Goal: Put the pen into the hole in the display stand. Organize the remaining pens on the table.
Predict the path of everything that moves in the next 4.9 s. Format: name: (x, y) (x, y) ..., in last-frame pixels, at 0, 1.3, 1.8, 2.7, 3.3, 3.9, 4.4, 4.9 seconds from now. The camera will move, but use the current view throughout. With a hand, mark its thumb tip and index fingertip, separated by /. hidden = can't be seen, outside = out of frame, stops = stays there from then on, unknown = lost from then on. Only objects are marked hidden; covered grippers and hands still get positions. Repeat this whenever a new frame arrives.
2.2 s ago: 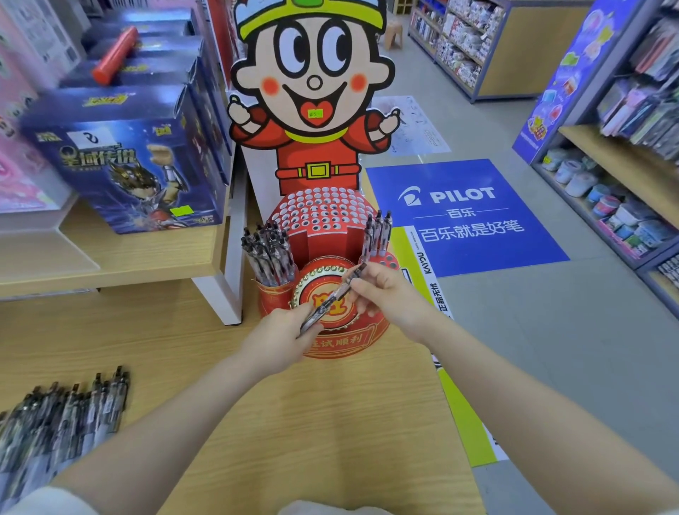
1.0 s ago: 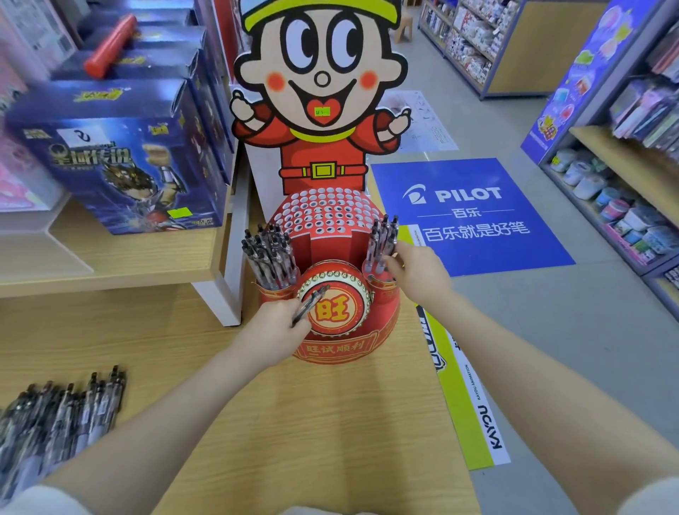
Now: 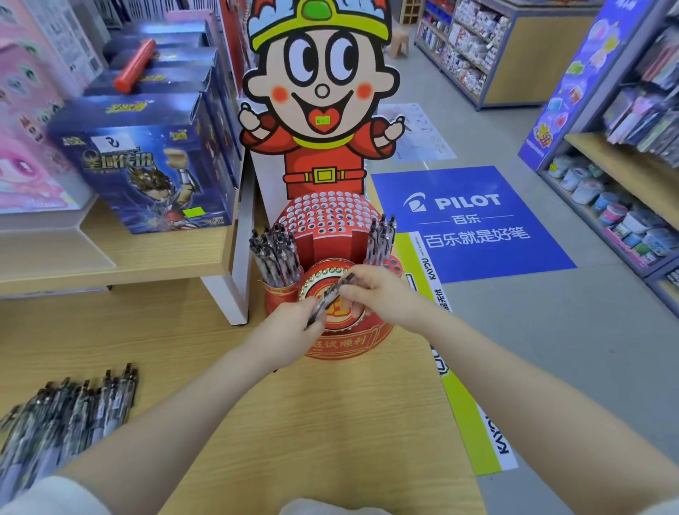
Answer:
black gel pen: (330, 297) (391, 242) (393, 240) hidden hidden hidden hidden hidden
black gel pen: hidden (321, 302) (320, 297) (344, 299) (421, 231) (396, 246) hidden hidden
left hand: (326, 311)/(310, 325) (323, 306)/(311, 315) (330, 298)/(314, 311) (352, 303)/(344, 315) (339, 287)/(339, 289) (333, 289)/(335, 292) (290, 336)/(288, 343) (18, 465)/(4, 488)
right hand: (339, 287)/(339, 294) (392, 230)/(403, 238) (395, 231)/(402, 239) (343, 297)/(348, 308) (432, 215)/(430, 225) (403, 237)/(407, 244) (350, 283)/(348, 292) (189, 414)/(201, 405)

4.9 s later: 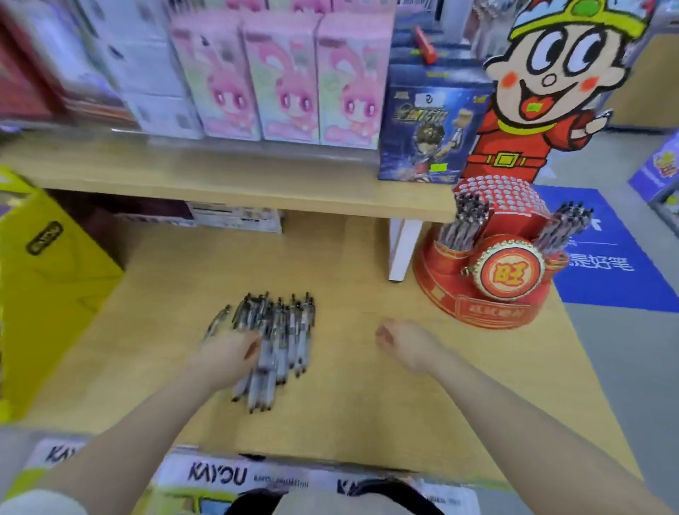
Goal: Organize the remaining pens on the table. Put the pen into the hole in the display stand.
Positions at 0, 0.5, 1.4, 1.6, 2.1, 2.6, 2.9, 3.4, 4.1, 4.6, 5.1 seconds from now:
pile of black gel pens: (274, 342) (274, 342) (258, 344) (255, 349) (259, 348) (264, 341) stops
handful of black gel pens: hidden hidden hidden hidden hidden (234, 331) (229, 330) (207, 322) (277, 304) (450, 307) (521, 291)
left hand: (256, 341)/(250, 355) (201, 342)/(193, 341) (248, 339)/(216, 325) (258, 341)/(223, 324) (250, 351)/(215, 330) (245, 341)/(216, 301) (237, 342)/(204, 321) (214, 326)/(197, 317) (276, 324)/(273, 306) (451, 326)/(443, 314) (528, 309)/(516, 294)
right hand: (376, 337)/(378, 335) (297, 332)/(318, 333) (277, 320)/(290, 309) (274, 326)/(286, 309) (296, 299)/(305, 305) (301, 313)/(304, 323) (293, 322)/(295, 335) (295, 328)/(295, 345) (339, 301)/(337, 310) (485, 284)/(472, 279) (572, 254)/(556, 258)

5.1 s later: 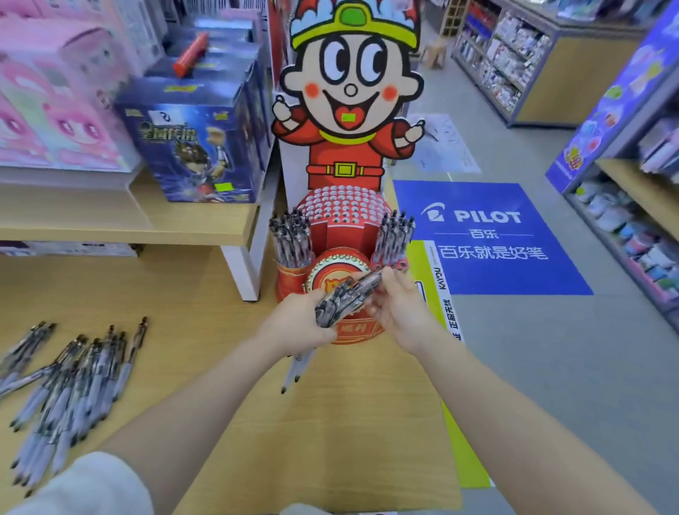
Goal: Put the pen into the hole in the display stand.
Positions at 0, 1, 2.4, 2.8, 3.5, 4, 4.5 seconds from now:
handful of black gel pens: (332, 310) (306, 286) (296, 292) (329, 290) stops
black gel pen: (359, 290) (389, 241) hidden hidden hidden hidden hidden
black gel pen: hidden hidden (346, 272) (424, 243) (396, 250) hidden hidden
left hand: (336, 329)/(330, 312) (309, 298)/(305, 284) (299, 304)/(295, 292) (337, 299)/(328, 292) (336, 303)/(326, 296) (333, 303)/(324, 296) (338, 300)/(327, 295)
right hand: (381, 268)/(367, 272) (388, 233)/(388, 233) (379, 249)/(372, 255) (432, 237)/(431, 239) (396, 242)/(397, 250) (391, 247)/(397, 256) (363, 281)/(360, 278)

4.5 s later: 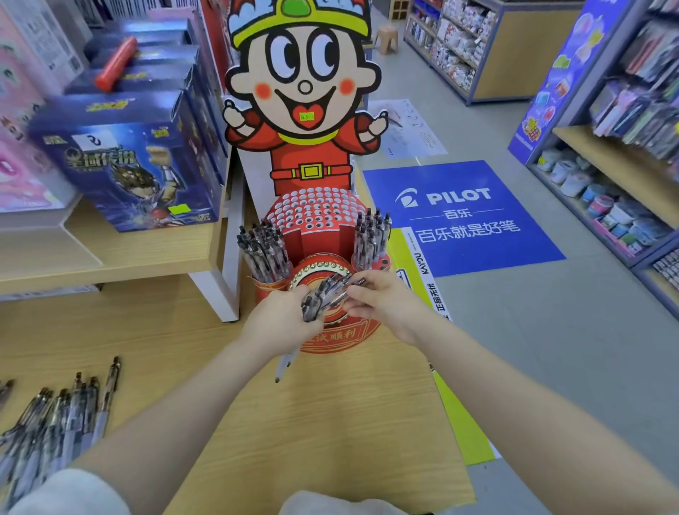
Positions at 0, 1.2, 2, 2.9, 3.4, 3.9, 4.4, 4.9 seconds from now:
handful of black gel pens: (315, 305) (309, 298) (321, 301) (342, 302) (335, 295) (335, 291) (348, 298) (343, 299)
black gel pen: (337, 295) (384, 249) hidden hidden hidden hidden hidden hidden
black gel pen: hidden hidden (338, 286) (413, 262) (397, 246) (385, 247) hidden hidden
black gel pen: hidden hidden hidden hidden hidden hidden (359, 293) (373, 283)
left hand: (323, 312)/(311, 307) (314, 310)/(306, 304) (328, 314)/(325, 305) (353, 313)/(343, 314) (344, 305)/(338, 304) (344, 301)/(336, 302) (357, 309)/(350, 303) (348, 307)/(342, 309)
right hand: (346, 289)/(344, 286) (384, 243)/(387, 249) (354, 273)/(352, 274) (413, 239)/(415, 243) (396, 235)/(395, 238) (394, 249)/(392, 252) (365, 283)/(361, 292) (378, 271)/(380, 280)

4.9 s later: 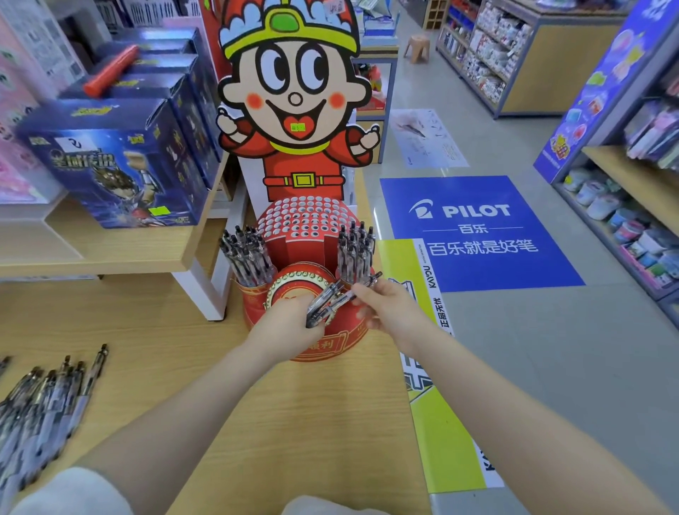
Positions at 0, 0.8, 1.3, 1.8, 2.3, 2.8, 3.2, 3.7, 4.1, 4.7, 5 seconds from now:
handful of black gel pens: (317, 310) (307, 296) (308, 298) (303, 300) (305, 293) (290, 302) (261, 295) (266, 265) (267, 263) (267, 264) (262, 262)
black gel pen: (348, 297) (383, 253) (373, 263) (371, 259) (371, 257) hidden hidden hidden hidden hidden hidden
black gel pen: hidden hidden hidden hidden hidden (297, 289) (265, 278) (283, 221) (304, 160) (289, 175) (290, 176)
left hand: (321, 319)/(315, 320) (321, 303)/(305, 305) (316, 305)/(303, 309) (312, 307)/(299, 309) (315, 301)/(299, 304) (301, 313)/(292, 309) (270, 304)/(264, 304) (279, 266)/(270, 269) (280, 267)/(272, 264) (283, 265)/(274, 260) (278, 267)/(269, 265)
right hand: (354, 285)/(355, 295) (390, 241)/(388, 245) (383, 263)/(379, 266) (372, 252)/(378, 253) (379, 248)/(384, 255) (305, 284)/(298, 276) (267, 278)/(262, 279) (304, 192)/(301, 201) (312, 152)/(310, 151) (291, 165)/(296, 165) (293, 166)/(301, 174)

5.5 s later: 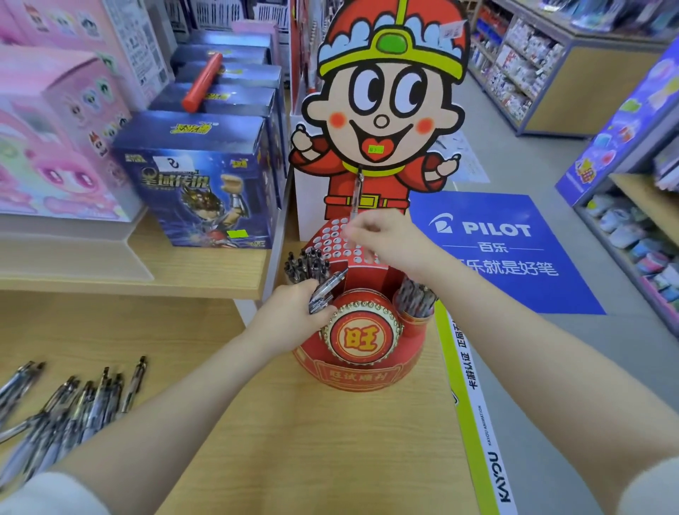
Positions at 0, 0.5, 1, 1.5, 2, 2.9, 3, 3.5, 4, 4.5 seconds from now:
handful of black gel pens: (320, 297) (315, 303) (308, 308) hidden hidden hidden hidden hidden hidden hidden
black gel pen: hidden (325, 285) (333, 282) (363, 235) (374, 186) (365, 196) stops
black gel pen: hidden hidden hidden (311, 299) (307, 305) (298, 306) (305, 306) (322, 296) (389, 204) (377, 196)
left hand: (336, 302)/(326, 300) (327, 305)/(323, 303) (324, 306)/(318, 309) (331, 293)/(319, 303) (319, 305)/(310, 314) (316, 302)/(314, 311) (319, 304)/(318, 310) (320, 317)/(315, 329) (322, 301)/(322, 304) (335, 286)/(340, 287)
right hand: (347, 229)/(347, 243) (345, 265)/(342, 270) (358, 264)/(350, 266) (364, 222)/(362, 229) (371, 182)/(373, 187) (364, 201)/(381, 218) (347, 215)/(356, 241) (345, 262)/(343, 263) (407, 182)/(403, 194) (381, 182)/(383, 185)

